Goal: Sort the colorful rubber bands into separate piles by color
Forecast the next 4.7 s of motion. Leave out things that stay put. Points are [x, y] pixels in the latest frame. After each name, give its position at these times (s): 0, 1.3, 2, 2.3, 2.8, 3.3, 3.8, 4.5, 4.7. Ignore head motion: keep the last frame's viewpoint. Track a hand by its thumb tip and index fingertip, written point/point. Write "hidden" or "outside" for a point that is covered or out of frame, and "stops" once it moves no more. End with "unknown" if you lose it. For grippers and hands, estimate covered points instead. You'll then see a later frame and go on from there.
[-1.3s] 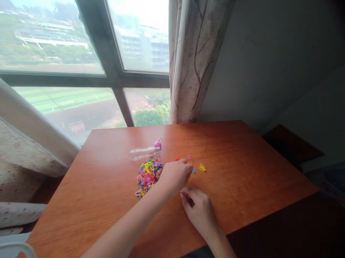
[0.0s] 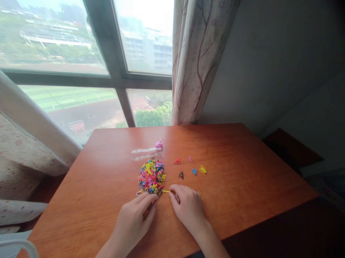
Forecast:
yellow rubber band: [167, 191] [202, 169] [203, 168] hidden hidden hidden hidden hidden hidden
brown rubber band: hidden hidden hidden hidden hidden hidden [150, 202] [157, 195] [173, 179]
left hand: [154, 203]/[158, 202] [153, 202]/[158, 203] [153, 204]/[158, 204] [153, 203]/[158, 204] [141, 194]/[144, 192] [152, 198]/[156, 195] [142, 201]/[146, 196] [155, 195]/[157, 197] [168, 183]/[170, 185]
right hand: [173, 193]/[171, 196] [196, 176]/[196, 175] [196, 174]/[195, 176] [196, 176]/[195, 177] [174, 191]/[171, 193] [167, 197]/[162, 196] [168, 196]/[166, 200] [173, 198]/[171, 204] [174, 198]/[172, 203]

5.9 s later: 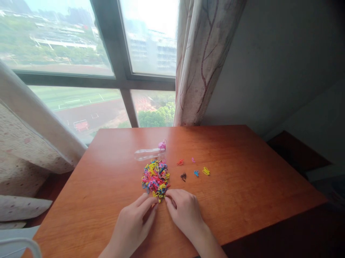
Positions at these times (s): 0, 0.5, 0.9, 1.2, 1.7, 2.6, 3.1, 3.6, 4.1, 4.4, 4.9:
yellow rubber band: hidden [161, 196] [163, 197] [166, 195] [200, 175] [206, 172] hidden hidden hidden hidden hidden
brown rubber band: hidden hidden hidden [166, 201] [166, 201] [166, 201] [168, 199] [177, 188] [185, 177] [184, 177] hidden
left hand: [153, 206]/[159, 204] [153, 206]/[160, 202] [154, 207]/[163, 201] [154, 206]/[161, 202] [154, 207]/[161, 204] [155, 207]/[162, 205] [163, 202]/[163, 207] [172, 185]/[171, 189] [180, 175]/[180, 178] [168, 183]/[169, 185] [154, 206]/[156, 205]
right hand: [170, 198]/[167, 201] [169, 197]/[165, 201] [170, 197]/[166, 201] [174, 193]/[171, 197] [205, 178]/[203, 178] [188, 187]/[184, 188] [184, 192]/[180, 195] [188, 191]/[183, 192] [189, 192]/[183, 194] [187, 193]/[183, 196] [179, 198]/[176, 201]

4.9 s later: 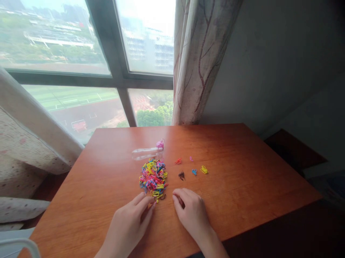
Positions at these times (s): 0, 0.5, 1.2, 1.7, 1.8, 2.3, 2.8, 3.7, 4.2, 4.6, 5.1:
yellow rubber band: [157, 200] [157, 201] [176, 191] [203, 171] [204, 171] [204, 170] hidden hidden hidden hidden hidden
brown rubber band: hidden hidden hidden hidden hidden hidden hidden [161, 196] [167, 187] [183, 176] [183, 175]
left hand: [151, 205]/[154, 205] [150, 205]/[153, 203] [149, 203]/[153, 200] [149, 203]/[153, 200] [149, 203]/[152, 200] [148, 205]/[153, 202] [155, 202]/[158, 202] [156, 200]/[159, 201] [163, 190]/[164, 191] [179, 175]/[180, 179] [173, 174]/[174, 176]
right hand: [176, 197]/[173, 200] [163, 203]/[160, 208] [181, 195]/[178, 196] [208, 173]/[207, 173] [208, 172]/[207, 172] [201, 178]/[198, 177] [181, 192]/[177, 193] stops

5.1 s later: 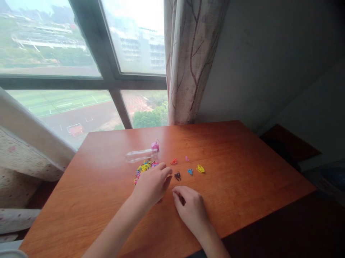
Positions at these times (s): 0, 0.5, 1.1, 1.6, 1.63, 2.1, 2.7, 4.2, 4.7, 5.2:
yellow rubber band: hidden [154, 198] [154, 198] [154, 198] [154, 198] [154, 198] [168, 194] [200, 169] hidden hidden
brown rubber band: [160, 201] [160, 201] [160, 201] [160, 201] [160, 201] [159, 201] [156, 202] [179, 177] stops
left hand: [168, 175]/[169, 177] [147, 203]/[152, 201] [148, 203]/[153, 201] [147, 203]/[152, 201] [147, 203]/[152, 201] [151, 208]/[157, 207] [151, 207]/[154, 210] [174, 178]/[176, 181] [174, 176]/[175, 178] [141, 197]/[144, 197]
right hand: [177, 194]/[173, 196] [175, 194]/[171, 197] [165, 197]/[161, 198] [162, 199]/[158, 201] [162, 199]/[158, 200] [160, 199]/[157, 201] [175, 195]/[174, 199] [184, 188]/[182, 192] stops

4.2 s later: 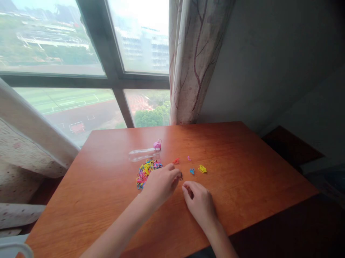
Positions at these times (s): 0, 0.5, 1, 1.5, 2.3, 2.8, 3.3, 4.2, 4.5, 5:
yellow rubber band: hidden hidden hidden hidden hidden [161, 197] [161, 197] [161, 198] [170, 191] [202, 169]
left hand: [177, 177]/[178, 180] [176, 176]/[178, 177] [144, 195]/[147, 195] [147, 202]/[149, 201] [156, 199]/[159, 201] [155, 200]/[158, 201] stops
right hand: [186, 188]/[184, 191] [187, 188]/[183, 192] [184, 188]/[182, 193] [180, 190]/[178, 195] [172, 197]/[169, 201] [169, 199]/[166, 198] [167, 200]/[161, 193] [166, 199]/[162, 200] [175, 192]/[173, 193] [206, 168]/[206, 169]

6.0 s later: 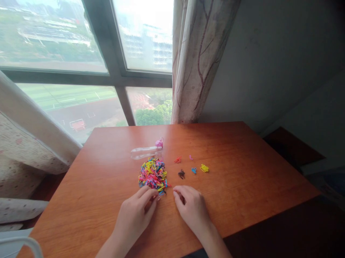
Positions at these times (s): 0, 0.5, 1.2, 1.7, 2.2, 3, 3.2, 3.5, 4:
blue rubber band: [159, 195] [165, 185] [195, 169] [194, 171] hidden hidden hidden hidden hidden
yellow rubber band: hidden hidden hidden [157, 199] [156, 199] [149, 195] [146, 195] [155, 192] [163, 193]
left hand: [155, 198]/[158, 198] [160, 188]/[162, 188] [189, 169]/[189, 169] [158, 185]/[160, 186] [148, 202]/[152, 204] [142, 198]/[145, 200] [141, 198]/[143, 201] [146, 197]/[148, 199] [153, 200]/[157, 201]
right hand: [178, 193]/[173, 195] [177, 193]/[174, 197] [178, 194]/[173, 195] [175, 195]/[172, 198] [166, 200]/[163, 202] [167, 200]/[164, 201] [167, 200]/[164, 201] [167, 199]/[163, 196] [170, 194]/[167, 194]

